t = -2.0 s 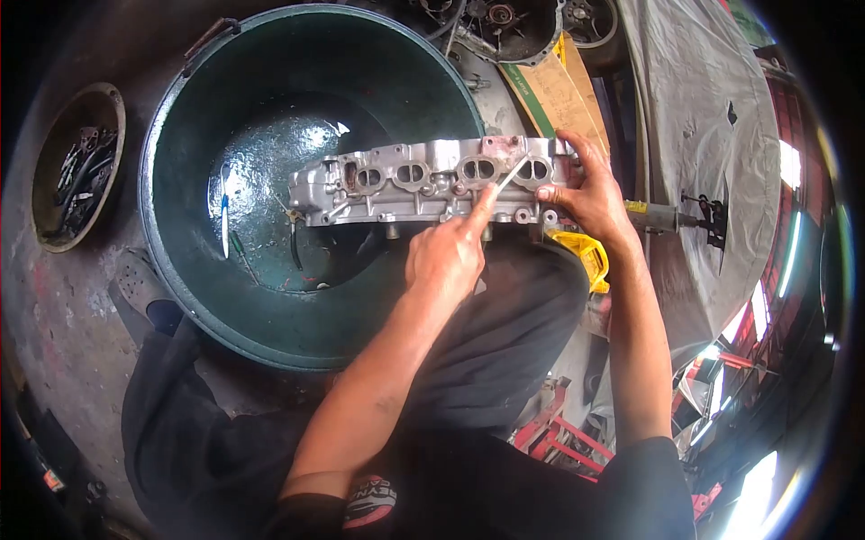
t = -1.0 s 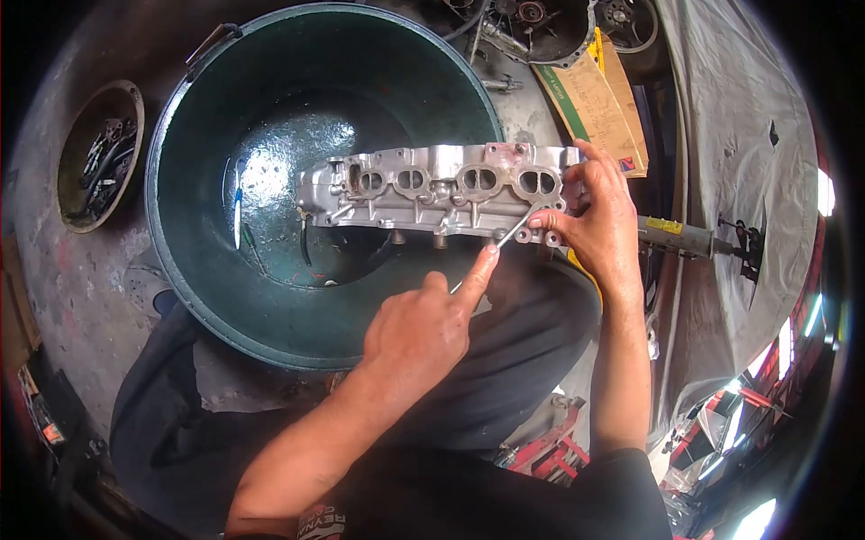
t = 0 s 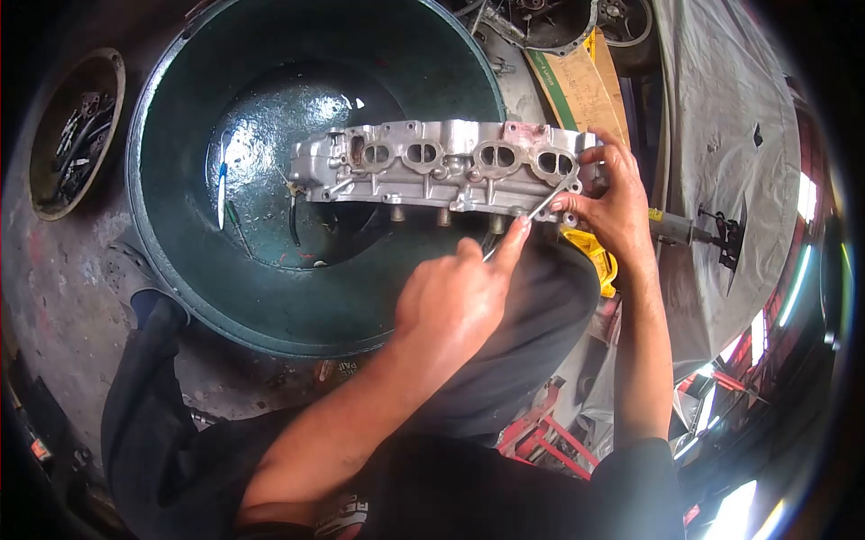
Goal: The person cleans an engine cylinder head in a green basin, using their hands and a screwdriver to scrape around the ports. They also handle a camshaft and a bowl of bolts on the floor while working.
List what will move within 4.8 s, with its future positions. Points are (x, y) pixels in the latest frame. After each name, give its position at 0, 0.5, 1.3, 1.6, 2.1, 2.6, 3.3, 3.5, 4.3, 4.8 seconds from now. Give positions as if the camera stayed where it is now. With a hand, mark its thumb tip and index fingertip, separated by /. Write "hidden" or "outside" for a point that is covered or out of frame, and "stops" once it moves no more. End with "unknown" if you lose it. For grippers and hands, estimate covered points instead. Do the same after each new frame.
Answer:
yellow and black screwdriver: (516, 229) (520, 228) (499, 241) (482, 225) (495, 231) (477, 217) (502, 222) (487, 213) (498, 211) (509, 219)
left hand: (476, 280)/(521, 224) (485, 283)/(518, 225) (482, 265)/(486, 250) (482, 237)/(467, 250) (497, 247)/(482, 260) (478, 219)/(461, 240) (490, 225)/(480, 245) (485, 226)/(476, 246) (491, 219)/(475, 242) (498, 224)/(481, 251)
right hand: (553, 206)/(591, 163) (551, 209)/(594, 157) (552, 207)/(595, 161) (552, 204)/(596, 164) (551, 207)/(590, 167) (553, 199)/(593, 167) (557, 197)/(588, 169) (558, 197)/(576, 164) (586, 186)/(586, 153) (607, 177)/(604, 148)

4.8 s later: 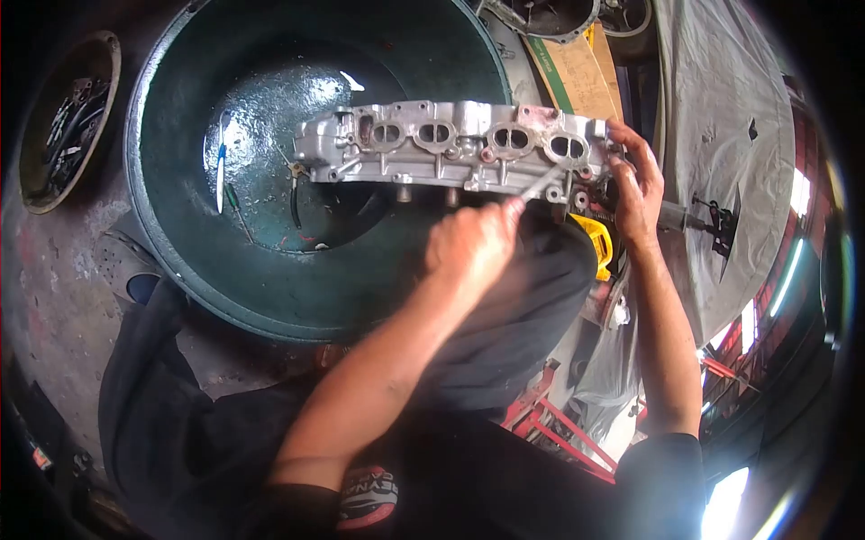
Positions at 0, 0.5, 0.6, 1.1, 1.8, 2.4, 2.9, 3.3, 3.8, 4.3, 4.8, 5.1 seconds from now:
aluminium engine cylinder head: (454, 148) (458, 149) (462, 149) (472, 149) (483, 140) (475, 143) (475, 140) (481, 142) (482, 140) (478, 145) (486, 151) (488, 152)
yellow and black screwdriver: (522, 200) (509, 192) (493, 174) (479, 202) (494, 174) (502, 183) (522, 183) (525, 193) (531, 197) (539, 195) (544, 202) (541, 213)
left hand: (512, 204)/(493, 230) (499, 195)/(485, 201) (491, 198)/(488, 179) (472, 226)/(505, 176) (471, 186)/(504, 162) (501, 189)/(506, 179) (520, 193)/(521, 184) (527, 201)/(528, 192) (529, 213)/(528, 207) (547, 211)/(541, 210) (573, 213)/(564, 214) (568, 220)/(562, 222)
right hand: (617, 162)/(614, 135) (619, 160)/(615, 142) (620, 159)/(616, 141) (616, 164)/(614, 148) (617, 159)/(615, 145) (617, 158)/(617, 143) (614, 163)/(613, 145) (601, 179)/(599, 149) (582, 181)/(596, 146) (575, 181)/(594, 146) stops

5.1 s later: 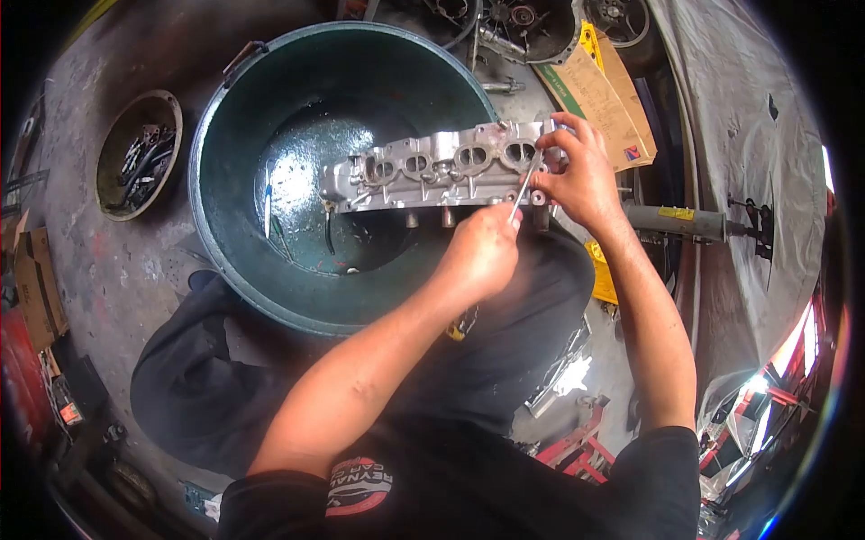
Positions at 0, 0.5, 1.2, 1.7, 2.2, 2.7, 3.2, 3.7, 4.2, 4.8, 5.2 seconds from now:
aluminium engine cylinder head: (446, 170) (445, 170) (446, 168) (443, 169) (442, 169) (442, 171) (439, 171) (441, 174) (440, 145) (443, 153) (537, 153)
yellow and black screwdriver: (511, 219) (509, 216) (475, 181) (469, 170) (494, 186) (503, 191) (268, 157) (312, 152) stops
black-handled pliers: (328, 227) (328, 227) (328, 227) (328, 227) (328, 227) (328, 227) (328, 227) (328, 227) (328, 227) (324, 208) (401, 195)
left hand: (515, 215)/(519, 220) (516, 213)/(522, 228) (472, 195)/(466, 198) (470, 183)/(459, 189) (487, 196)/(478, 210) (492, 203)/(488, 223) (283, 149)/(278, 153) (291, 215)/(289, 219) (403, 249)/(416, 235) (326, 239)/(327, 233) (346, 68)/(335, 62)
right hand: (534, 179)/(547, 146) (534, 179)/(546, 146) (533, 173)/(547, 133) (531, 173)/(545, 132) (529, 176)/(546, 133) (542, 160)/(547, 133) (545, 143)/(555, 139) (549, 138)/(555, 129) (530, 110)/(523, 82) (534, 114)/(538, 92) (440, 96)/(441, 79)

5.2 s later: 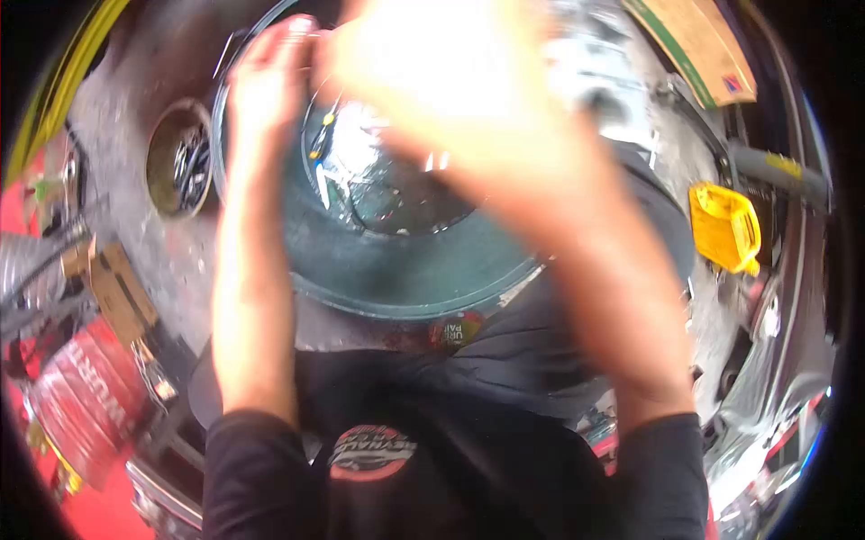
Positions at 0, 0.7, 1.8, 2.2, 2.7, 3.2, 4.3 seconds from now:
aluminium engine cylinder head: (588, 88) (469, 172) (415, 144) (492, 52) (530, 55) (443, 123) (490, 76)
left hand: (304, 32)/(300, 28) (425, 310)/(193, 129) (185, 500)/(170, 497) (344, 482)/(345, 477) (370, 444)/(376, 443) (416, 409)/(421, 411) (286, 511)/(291, 511)
right hand: (365, 35)/(375, 6) (228, 258)/(238, 195) (296, 13)/outside outside outside outside outside

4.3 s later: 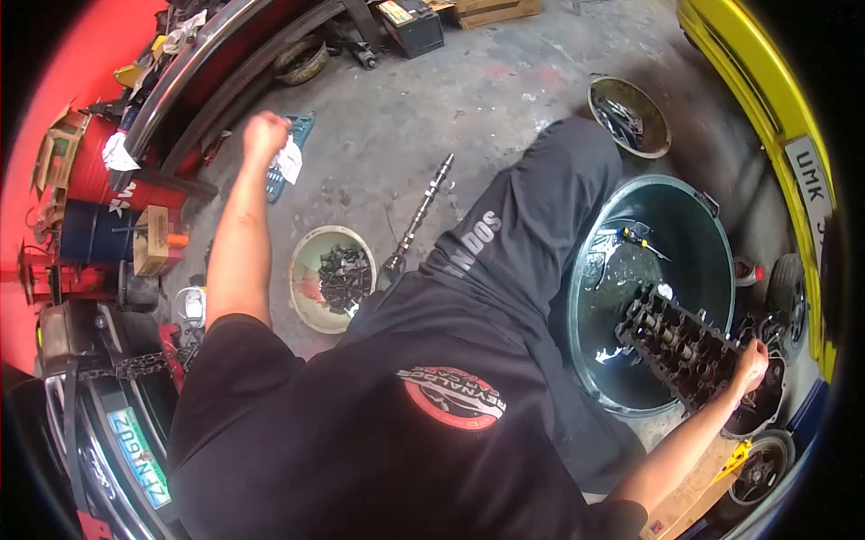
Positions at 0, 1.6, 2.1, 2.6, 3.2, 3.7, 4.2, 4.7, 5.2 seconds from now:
aluminium engine cylinder head: (683, 351) hidden hidden hidden (674, 319) (683, 351) (703, 368) (706, 341) (696, 342)

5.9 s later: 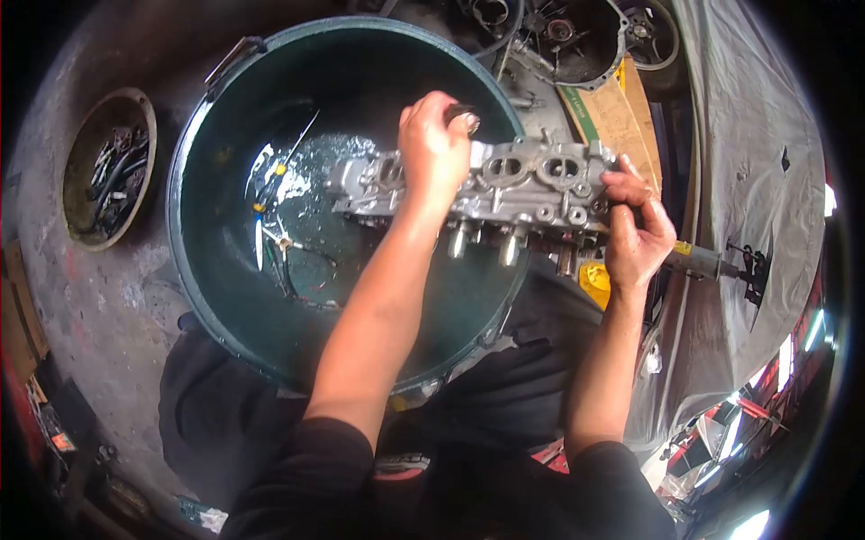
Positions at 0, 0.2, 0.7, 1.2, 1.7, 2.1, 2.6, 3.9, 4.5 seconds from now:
aluminium engine cylinder head: (476, 189) (460, 191) (457, 186) (456, 185) (453, 185) (453, 188) (467, 182) (482, 204) (508, 233)
small dark scouring pad: (459, 116) (535, 136) (532, 149) hidden hidden hidden hidden (417, 129) hidden
left hand: (475, 122)/(465, 108) (525, 146)/(523, 137) (518, 164)/(532, 156) (531, 173)/(541, 160) (524, 176)/(537, 167) (530, 180)/(555, 176) (543, 180)/(566, 166) (410, 132)/(404, 102) (402, 140)/(402, 136)
right hand: (622, 205)/(612, 192) (622, 206)/(612, 192) (623, 197)/(613, 181) (621, 200)/(611, 182) (620, 195)/(610, 184) (621, 192)/(612, 180) (618, 186)/(610, 176) (620, 190)/(606, 160) (618, 274)/(612, 232)

